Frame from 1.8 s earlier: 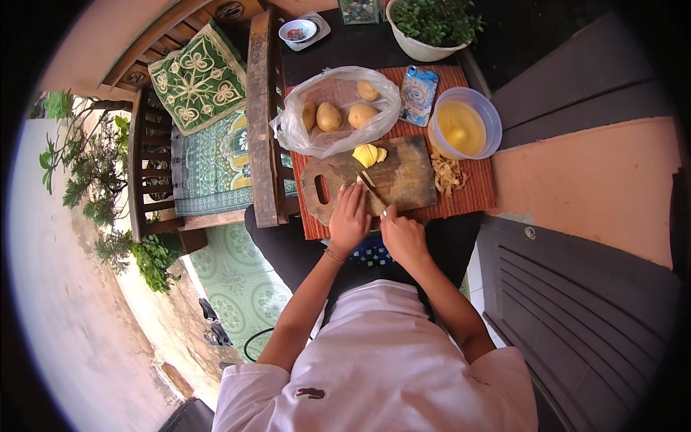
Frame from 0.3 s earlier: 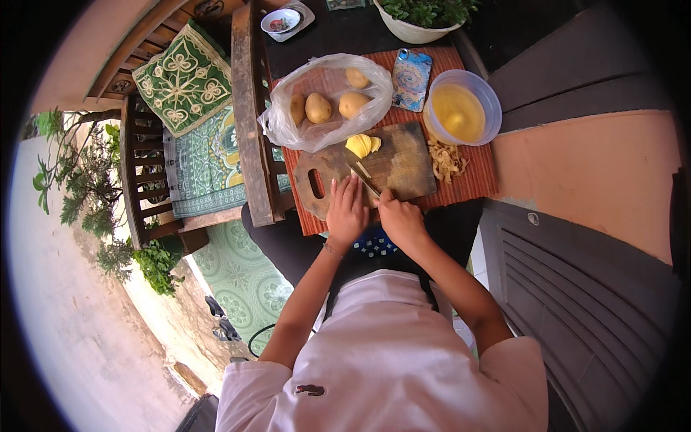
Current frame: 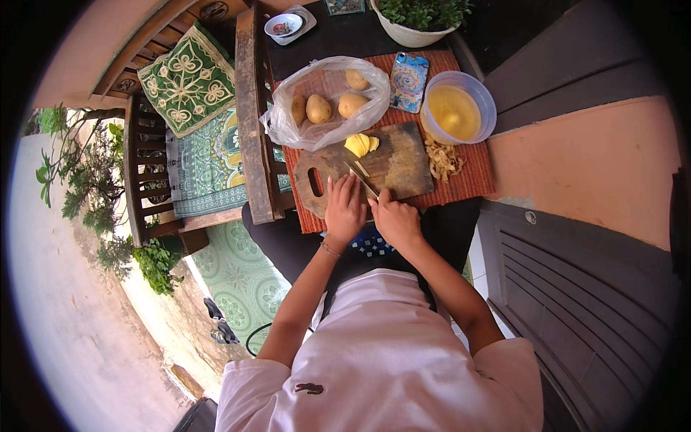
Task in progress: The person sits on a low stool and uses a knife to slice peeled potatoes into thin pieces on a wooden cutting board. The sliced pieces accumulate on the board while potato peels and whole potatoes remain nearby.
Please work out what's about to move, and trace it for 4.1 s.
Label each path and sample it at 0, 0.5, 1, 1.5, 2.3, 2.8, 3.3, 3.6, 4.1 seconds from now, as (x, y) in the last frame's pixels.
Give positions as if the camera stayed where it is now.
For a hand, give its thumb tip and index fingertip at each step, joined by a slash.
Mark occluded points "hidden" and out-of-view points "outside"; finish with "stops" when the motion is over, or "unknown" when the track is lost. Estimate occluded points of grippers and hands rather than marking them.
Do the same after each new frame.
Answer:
right hand: (372, 202)/(387, 204) (378, 202)/(390, 206) (381, 204)/(391, 208) (377, 204)/(389, 209) (375, 204)/(388, 208) (371, 200)/(384, 204) (381, 212)/(393, 213) (383, 216)/(382, 196) (391, 220)/(374, 189)

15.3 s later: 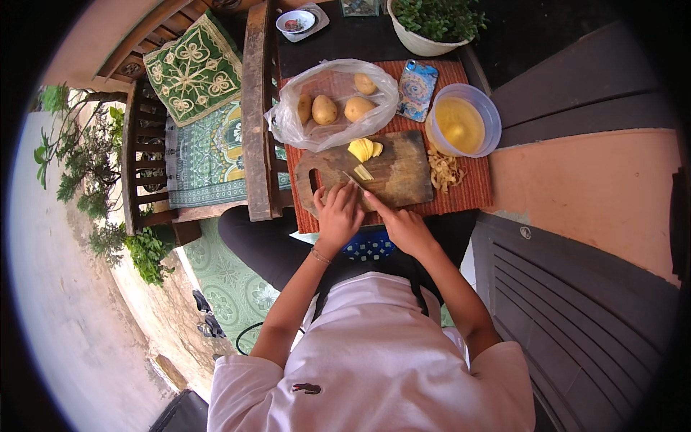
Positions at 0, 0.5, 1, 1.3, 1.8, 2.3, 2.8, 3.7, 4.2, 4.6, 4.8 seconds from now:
kitchen knife: (366, 192) (365, 191) (366, 187) (367, 183) (367, 191) (367, 192) (363, 189) (397, 192) (409, 179) (404, 177) (402, 175)
right hand: (390, 221)/(369, 190) (383, 217)/(368, 189) (384, 211)/(369, 185) (384, 211)/(372, 182) (388, 215)/(371, 191) (391, 218)/(370, 191) (387, 216)/(366, 189) (407, 201)/(408, 199) (420, 180)/(419, 180) (411, 176)/(411, 176) (409, 173)/(409, 173)

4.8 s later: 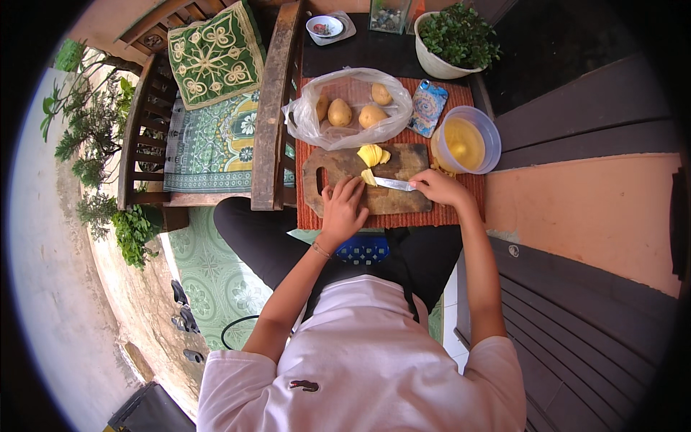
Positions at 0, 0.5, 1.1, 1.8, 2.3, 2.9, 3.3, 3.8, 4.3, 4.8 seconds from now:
kitchen knife: (403, 186) (401, 188) (430, 188) (483, 153) (483, 149) (447, 164) (402, 174) (395, 170) (391, 168) (390, 173)
yellow potato slice in thin strips: (368, 177) (368, 179) (398, 171) (470, 132) hidden hidden hidden hidden hidden hidden
left hand: (362, 209)/(362, 182) (361, 208)/(361, 183) (350, 201)/(351, 183) (348, 201)/(349, 187) (347, 199)/(347, 186) (363, 172)/(349, 148) (369, 170)/(356, 149) stops
right hand: (410, 185)/(409, 185) (407, 186)/(408, 189) (443, 188)/(437, 194) (499, 165)/(496, 159) (497, 163)/(496, 156) (466, 180)/(461, 171) (418, 183)/(416, 175) (411, 181)/(407, 172) (405, 176)/(401, 168) (402, 181)/(399, 173)

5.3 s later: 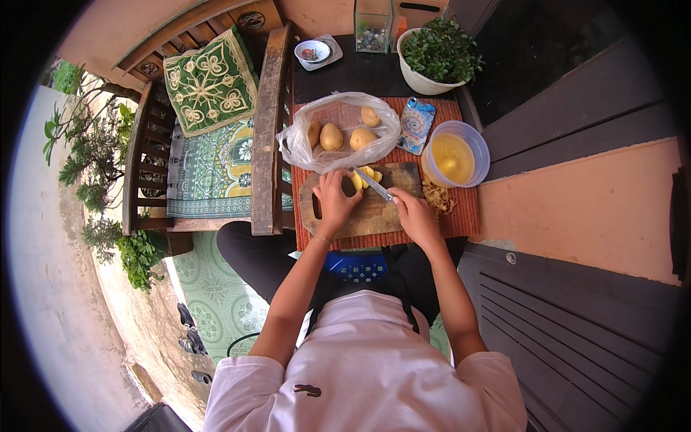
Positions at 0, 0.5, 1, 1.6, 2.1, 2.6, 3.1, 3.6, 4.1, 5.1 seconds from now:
kitchen knife: (383, 193) (384, 195) (385, 198) (384, 202) (387, 203) (390, 217) (385, 220) (374, 201) (355, 191) (372, 218)
round yellow potato slice: (357, 181) (355, 183) (353, 180) (352, 180) (351, 184) (355, 196) (359, 209) stops
left hand: (360, 193)/(350, 177) (356, 195)/(348, 179) (354, 191)/(345, 170) (355, 189)/(347, 166) (347, 186)/(341, 172) (361, 205)/(364, 199) (360, 220)/(364, 212) (361, 224)/(361, 215) (362, 225)/(362, 214) (361, 231)/(360, 212)
right hand: (397, 199)/(393, 191) (399, 203)/(396, 195) (400, 205)/(396, 197) (398, 210)/(394, 201) (401, 212)/(398, 204) (405, 225)/(401, 217) (398, 234)/(397, 222) (383, 214)/(380, 197) (361, 200)/(358, 181) (387, 242)/(383, 223)

